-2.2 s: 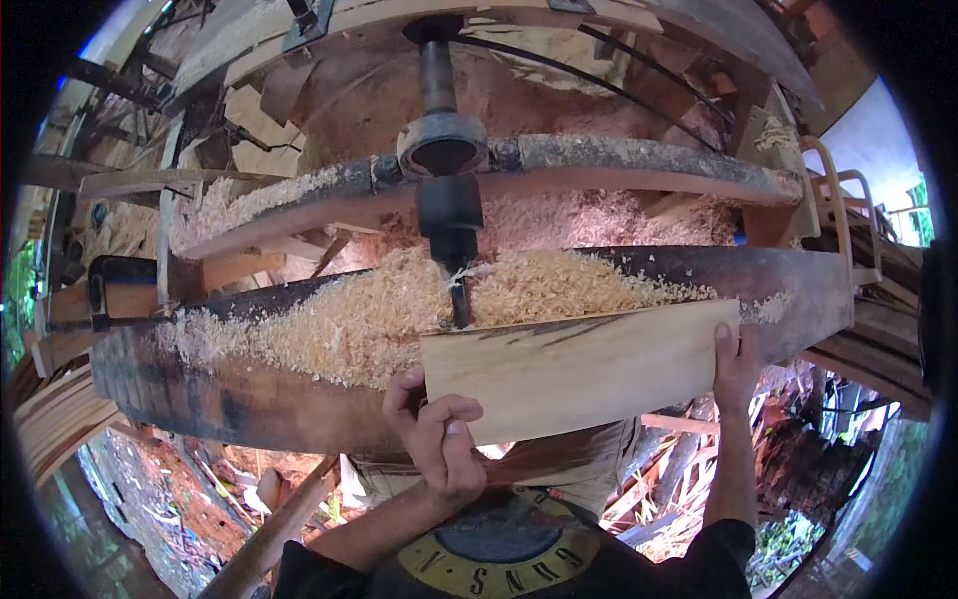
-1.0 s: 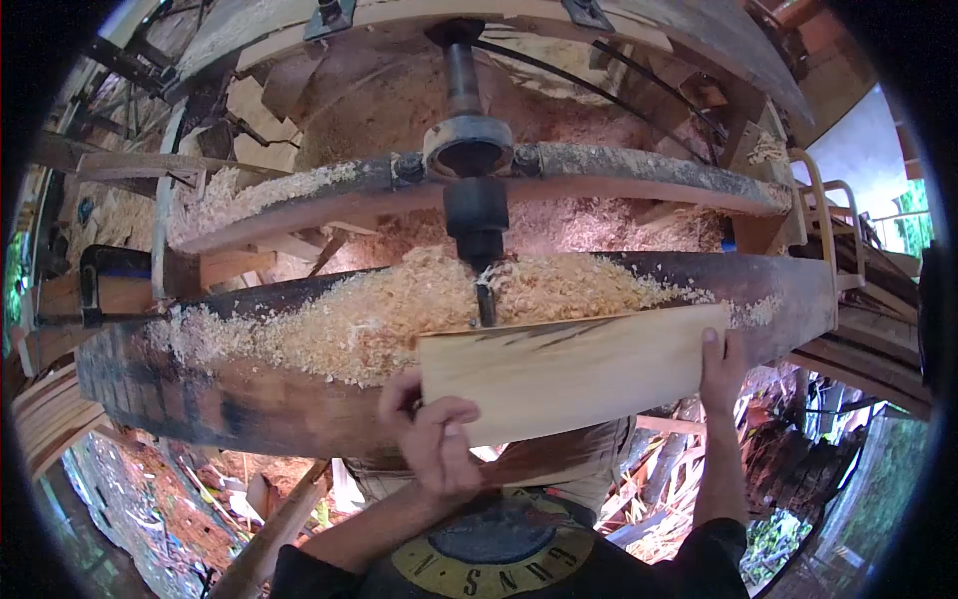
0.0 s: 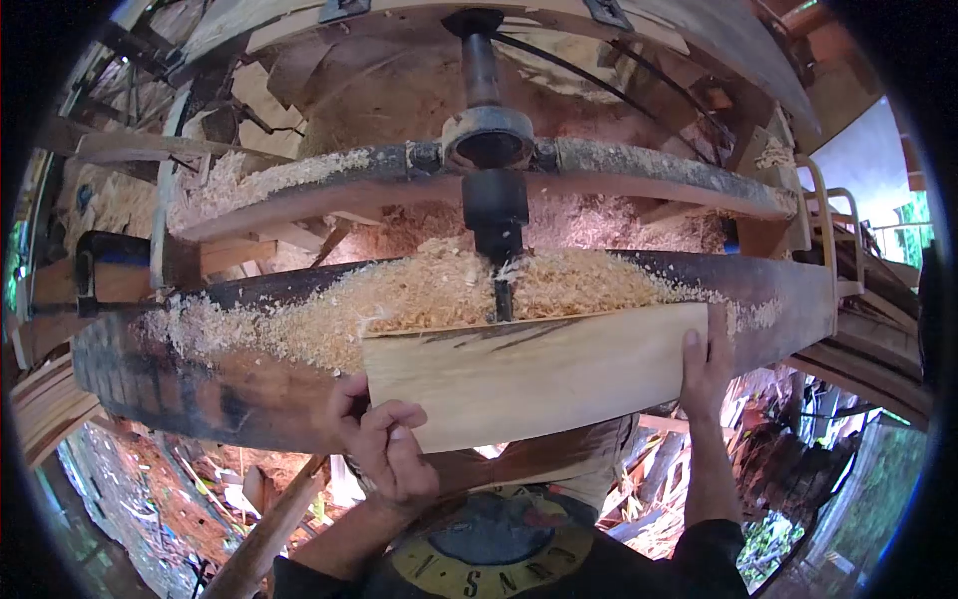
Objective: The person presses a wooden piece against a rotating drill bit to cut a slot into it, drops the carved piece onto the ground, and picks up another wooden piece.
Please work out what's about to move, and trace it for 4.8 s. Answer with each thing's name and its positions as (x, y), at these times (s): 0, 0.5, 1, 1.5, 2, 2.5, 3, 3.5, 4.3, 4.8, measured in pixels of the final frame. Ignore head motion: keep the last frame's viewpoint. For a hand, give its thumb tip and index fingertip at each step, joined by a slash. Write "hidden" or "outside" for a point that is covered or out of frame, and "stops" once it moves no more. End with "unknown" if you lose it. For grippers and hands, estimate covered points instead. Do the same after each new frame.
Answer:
pale wooden block with a slot: (539, 377) (619, 368) (569, 375) (565, 372) (612, 365) (622, 362) (537, 377) (602, 369) (550, 376) (599, 370)
left hand: (402, 431)/(411, 415) (517, 416)/(533, 402) (441, 425)/(452, 409) (432, 429)/(442, 406) (505, 417)/(520, 399) (518, 414)/(533, 397) (401, 434)/(412, 411) (490, 422)/(502, 400) (419, 429)/(427, 406) (484, 422)/(495, 400)
right hand: (697, 330)/(704, 304) (738, 329)/(735, 340) (709, 330)/(709, 325) (705, 327)/(704, 328) (732, 327)/(733, 337) (738, 322)/(736, 332) (694, 326)/(700, 308) (727, 330)/(726, 343) (701, 331)/(706, 316) (726, 331)/(724, 335)

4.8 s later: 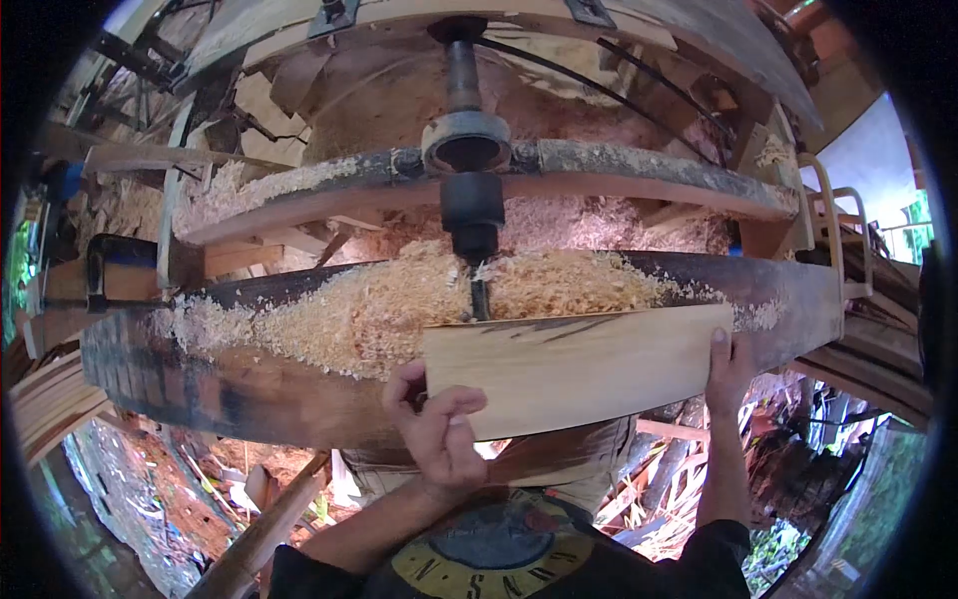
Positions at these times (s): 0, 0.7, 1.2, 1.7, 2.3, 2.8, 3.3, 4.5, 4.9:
pale wooden block with a slot: (581, 371) (541, 376) (515, 399) (528, 409) (549, 439) (542, 445) (541, 452) (536, 457) (536, 459)
left hand: (456, 419)/(469, 398) (407, 422)/(416, 400) (372, 438)/(386, 421) (389, 457)/(400, 442) (382, 513)/(339, 483) (399, 518)/(342, 486) (398, 508)/(357, 477) (382, 506)/(350, 480) (398, 504)/(350, 477)
right hand: (719, 333)/(719, 337) (695, 332)/(696, 315) (681, 348)/(684, 355) (686, 365)/(690, 368) (700, 422)/(719, 392) (673, 411)/(705, 382) (685, 411)/(706, 379) stops

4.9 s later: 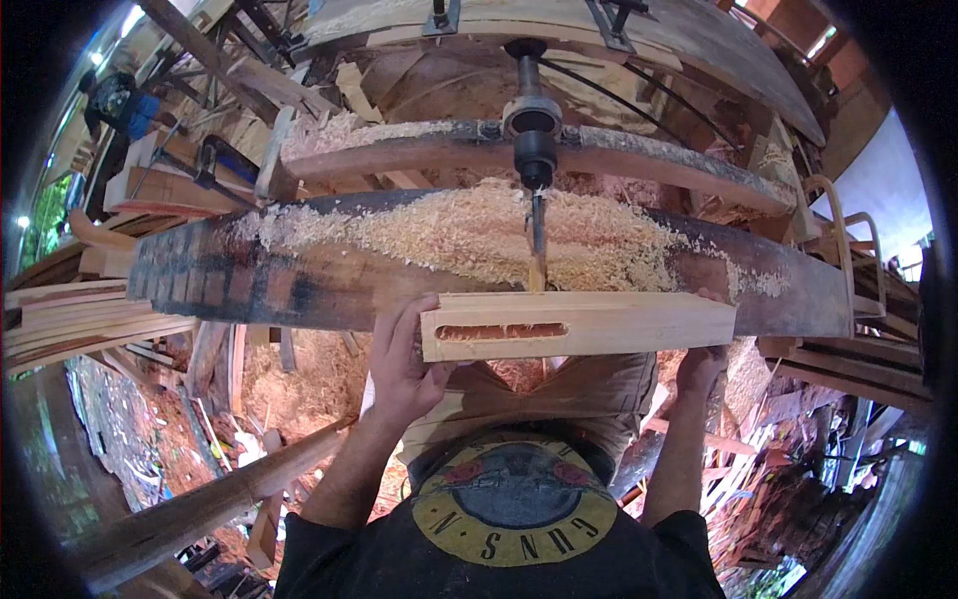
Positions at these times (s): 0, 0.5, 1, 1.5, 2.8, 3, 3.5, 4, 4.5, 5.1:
pale wooden block with a slot: (578, 326) (578, 323) (577, 325) (582, 326) (596, 310) (606, 317) (615, 299) (618, 285) (628, 284) (629, 284)
left hand: (459, 348)/(431, 299) (464, 346)/(430, 293) (462, 350)/(429, 301) (463, 348)/(432, 301) (486, 313)/(451, 272) (495, 312)/(480, 278) (508, 281)/(499, 266) (515, 264)/(506, 249) (529, 260)/(519, 245) (528, 258)/(521, 244)
right hand: (701, 327)/(714, 299) (697, 325)/(712, 297) (703, 331)/(712, 298) (702, 335)/(710, 295) (719, 311)/(725, 293) (720, 304)/(724, 297) (733, 309)/(736, 299) (737, 289)/(737, 288) (741, 286)/(738, 286) (746, 286)/(742, 288)

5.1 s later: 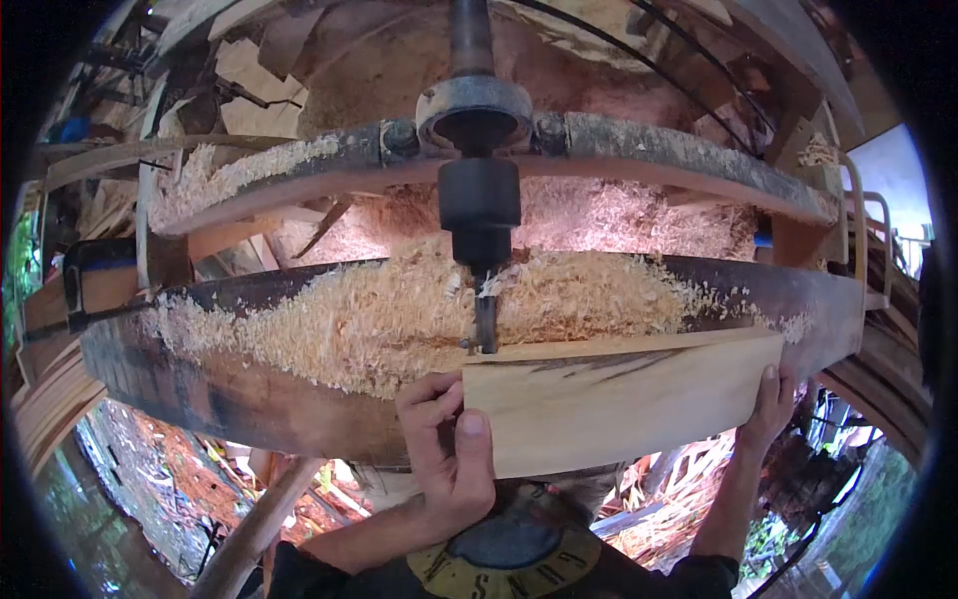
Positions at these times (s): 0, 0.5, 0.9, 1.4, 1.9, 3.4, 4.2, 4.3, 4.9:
pale wooden block with a slot: (623, 404) (617, 405) (603, 403) (572, 407) (619, 403) (534, 410) (584, 406) (585, 406) (615, 404)
left hand: (467, 423)/(457, 391) (467, 421)/(452, 393) (435, 425)/(421, 392) (390, 418)/(375, 387) (466, 421)/(453, 391) (340, 420)/(328, 389) (404, 421)/(394, 393) (409, 419)/(398, 392) (449, 417)/(439, 386)
right hand: (773, 369)/(767, 364) (774, 365)/(768, 358) (771, 358)/(763, 355) (753, 366)/(748, 365) (770, 362)/(763, 363) (726, 373)/(723, 368) (755, 359)/(749, 360) (759, 366)/(754, 365) (776, 364)/(768, 363)

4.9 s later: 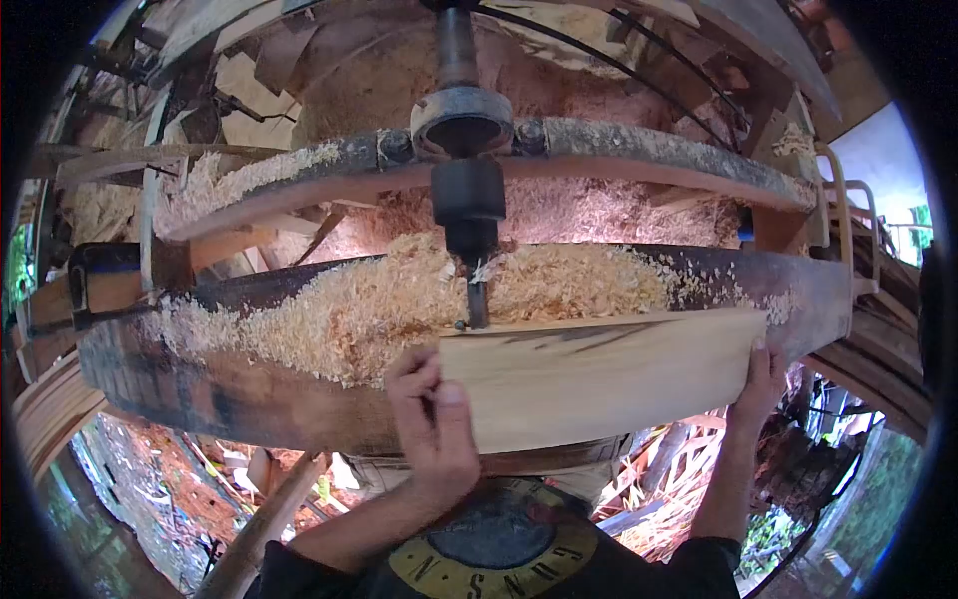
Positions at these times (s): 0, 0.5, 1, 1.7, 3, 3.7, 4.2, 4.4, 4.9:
pale wooden block with a slot: (603, 382) (604, 384) (598, 386) (584, 387) (594, 375) (623, 377) (601, 378) (592, 378) (607, 375)
left hand: (446, 394)/(437, 365) (441, 391)/(431, 363) (435, 392)/(422, 368) (425, 398)/(410, 372) (497, 480)/(558, 428) (554, 475)/(610, 418) (525, 478)/(582, 420) (498, 482)/(558, 424) (521, 473)/(576, 417)
right hand: (759, 341)/(752, 341) (759, 347)/(753, 346) (752, 349)/(747, 347) (743, 345)/(740, 346) (726, 338)/(732, 333) (752, 341)/(753, 339) (749, 335)/(749, 337) (740, 337)/(744, 340) (752, 331)/(754, 334)

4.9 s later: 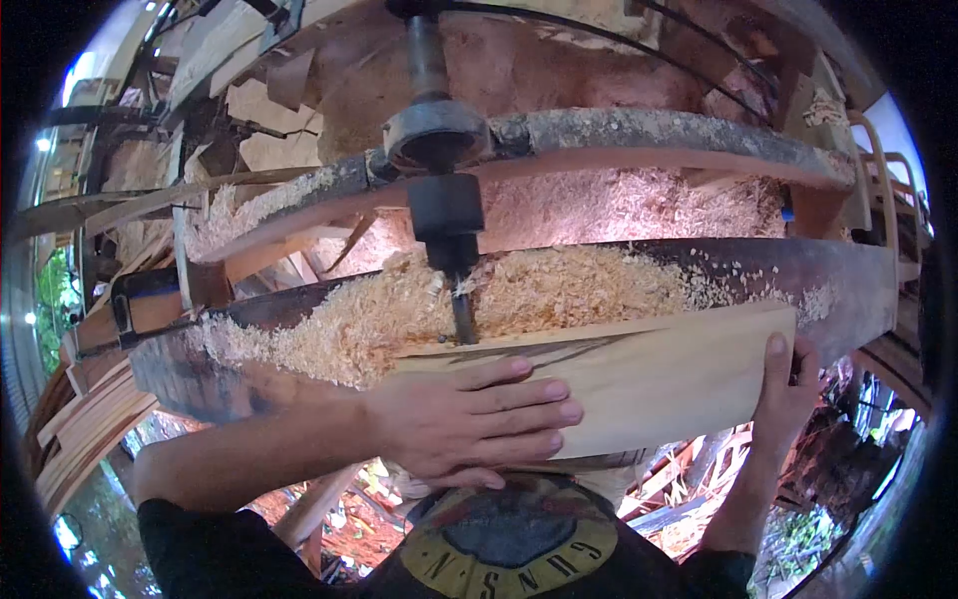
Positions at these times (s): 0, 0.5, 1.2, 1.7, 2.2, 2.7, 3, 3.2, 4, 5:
pale wooden block with a slot: (602, 386) (605, 405) (553, 461) (522, 461) (520, 467) (531, 476) (581, 529) (587, 536) (689, 582) (650, 434)
left hand: (499, 483)/(558, 432) (519, 521)/(570, 464) (393, 495)/(368, 466) (375, 512)/(337, 501) (383, 510)/(336, 496) (387, 515)/(333, 498) (396, 554)/(355, 514) (399, 555)/(358, 510) outside (409, 482)/(413, 471)
right hand: (777, 337)/(781, 338) (775, 349)/(774, 351) (749, 430)/(757, 409) (719, 429)/(744, 404) (707, 425)/(738, 391) (693, 446)/(738, 384) (742, 500)/(771, 450) (747, 514)/(771, 456) (685, 576)/(748, 546) (649, 446)/(662, 444)

